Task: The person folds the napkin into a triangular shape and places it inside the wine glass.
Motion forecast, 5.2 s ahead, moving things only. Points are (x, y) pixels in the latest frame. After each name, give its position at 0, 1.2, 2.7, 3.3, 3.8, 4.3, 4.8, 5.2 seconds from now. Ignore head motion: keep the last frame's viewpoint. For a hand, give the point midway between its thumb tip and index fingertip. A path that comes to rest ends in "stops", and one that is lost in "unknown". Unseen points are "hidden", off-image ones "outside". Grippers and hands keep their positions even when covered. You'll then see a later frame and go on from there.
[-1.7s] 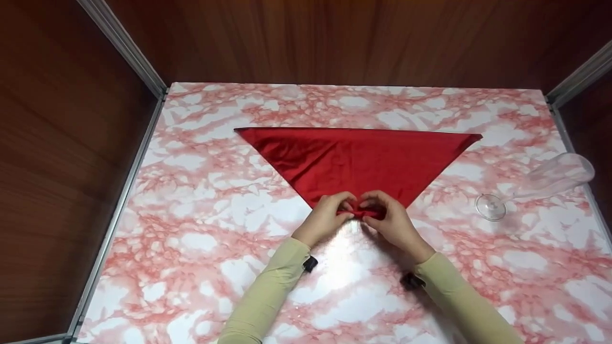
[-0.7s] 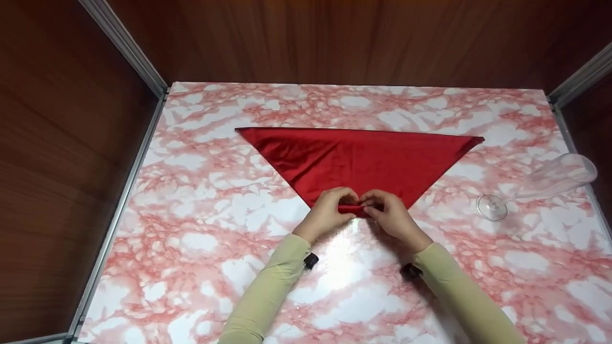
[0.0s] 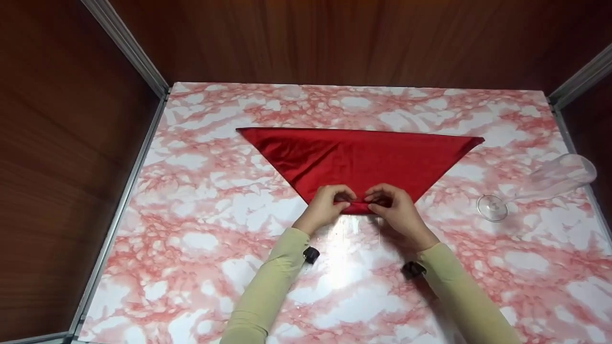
left hand: (357, 199) (357, 193) (356, 187) (356, 186) (358, 192) (357, 185) (357, 179) (357, 177)
right hand: (371, 197) (370, 198) (368, 194) (369, 192) (371, 186) (371, 183) stops

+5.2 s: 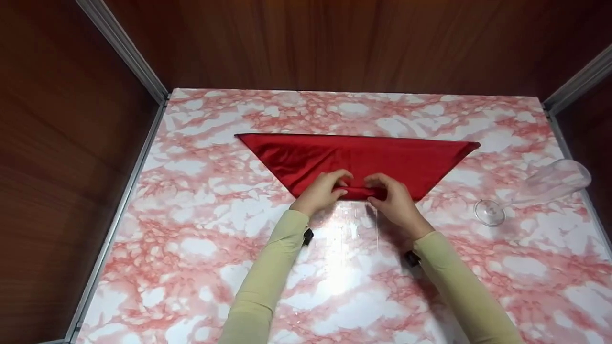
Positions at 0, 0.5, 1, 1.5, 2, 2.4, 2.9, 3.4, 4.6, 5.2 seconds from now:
red satin napkin: (356, 163) (356, 163) (356, 162) (356, 162) (356, 161) (357, 161) (356, 161) (358, 164) (356, 179) (358, 177)

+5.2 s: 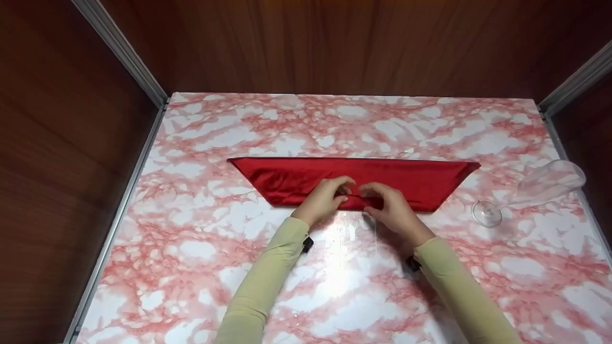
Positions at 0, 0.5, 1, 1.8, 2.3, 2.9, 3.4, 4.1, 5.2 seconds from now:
right hand: (366, 196) (363, 196) (365, 191) (367, 184) (367, 185) (366, 183) (366, 184) stops

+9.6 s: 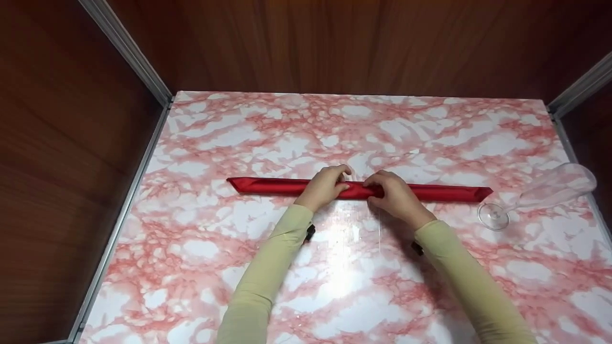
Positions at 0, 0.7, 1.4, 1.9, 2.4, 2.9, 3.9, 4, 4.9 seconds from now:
red satin napkin: (359, 191) (361, 191) (362, 191) (362, 191) (362, 193) (362, 193) (369, 189) (370, 188) (376, 173)
left hand: (356, 177) (363, 178) (366, 179) (366, 180) (365, 182) (365, 186) (372, 181) (373, 179) (387, 157)
right hand: (370, 190) (371, 188) (373, 187) (373, 185) (373, 185) (373, 185) (381, 177) (384, 175) (404, 165)

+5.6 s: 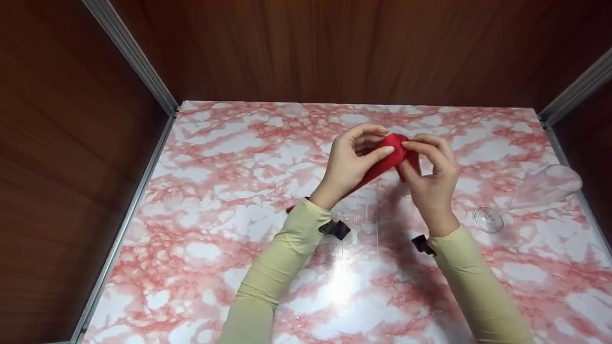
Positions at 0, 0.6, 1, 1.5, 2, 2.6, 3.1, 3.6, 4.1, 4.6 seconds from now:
red satin napkin: (382, 162) (375, 187) (378, 177) (378, 169) (380, 167) (375, 169) (375, 173) stops
left hand: (394, 138) (390, 140) (388, 129) (387, 122) (387, 119) (383, 123) (381, 130) (382, 133) (378, 133) (379, 138)
right hand: (406, 146) (409, 132) (405, 124) (402, 122) (405, 120) (400, 127) stops

